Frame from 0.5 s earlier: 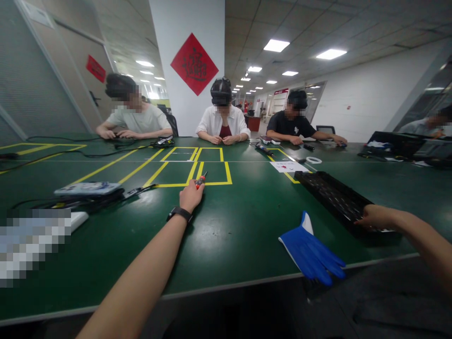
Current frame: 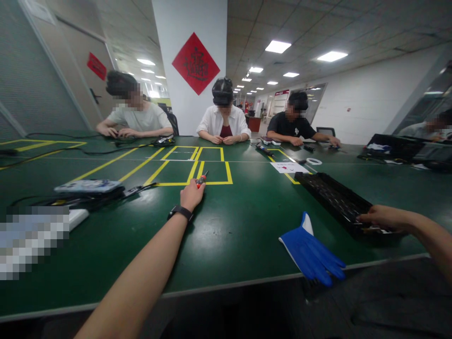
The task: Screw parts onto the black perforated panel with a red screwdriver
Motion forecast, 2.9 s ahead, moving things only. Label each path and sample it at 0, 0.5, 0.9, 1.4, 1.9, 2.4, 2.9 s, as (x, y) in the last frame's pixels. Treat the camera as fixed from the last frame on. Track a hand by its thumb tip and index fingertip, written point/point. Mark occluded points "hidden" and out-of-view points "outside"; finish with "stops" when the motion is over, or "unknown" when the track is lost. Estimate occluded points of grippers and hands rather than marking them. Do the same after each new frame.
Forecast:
small green and tan circuit board: hidden hidden (370, 229) (369, 229) (368, 229) (368, 221) (336, 200)

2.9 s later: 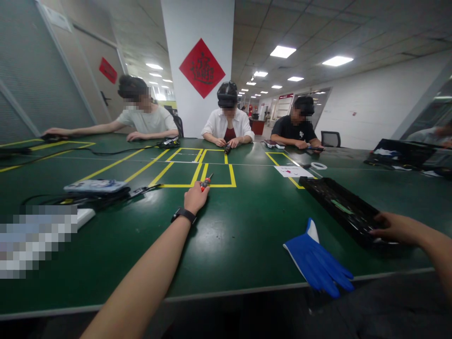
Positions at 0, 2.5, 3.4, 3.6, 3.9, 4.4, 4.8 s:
black perforated panel: hidden (306, 207) (246, 202) (246, 202) (246, 202) (237, 201) (235, 201)
red screwdriver: (206, 183) (206, 180) (232, 173) (239, 174) (272, 176) (267, 179) (265, 183)
small green and tan circuit board: (342, 207) (290, 197) (241, 192) stops
left hand: (208, 187)/(202, 185) (206, 181)/(204, 188) (232, 185)/(227, 170) (236, 194)/(231, 173) (220, 190)/(215, 181) (211, 190)/(210, 183) (210, 185)/(210, 183)

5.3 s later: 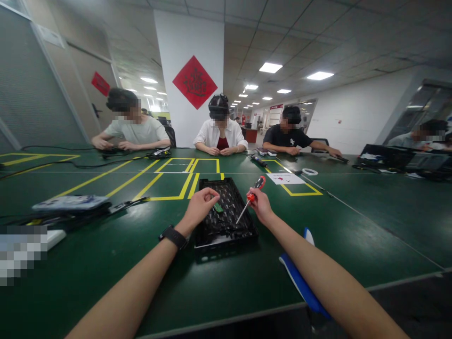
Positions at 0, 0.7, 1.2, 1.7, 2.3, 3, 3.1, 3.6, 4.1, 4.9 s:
left hand: (218, 197)/(217, 199) (232, 211)/(230, 216) (232, 215)/(230, 217) (230, 210)/(230, 214) (232, 219)/(229, 222) (218, 203)/(219, 203) (218, 207)/(218, 206) (219, 215)/(221, 210) (220, 217)/(221, 210) (224, 204)/(223, 206)

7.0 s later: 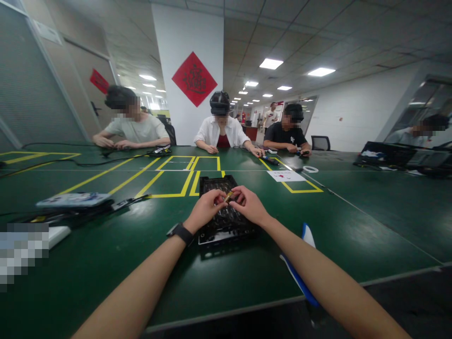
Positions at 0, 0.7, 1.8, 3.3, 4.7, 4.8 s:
small green and tan circuit board: (229, 196) (256, 182) (216, 224) stops
left hand: (227, 205)/(227, 199) (206, 196)/(204, 187) (204, 194)/(206, 184) stops
right hand: (231, 204)/(232, 194) (260, 183)/(258, 182) (226, 225)/(222, 222) (222, 227)/(222, 223) stops

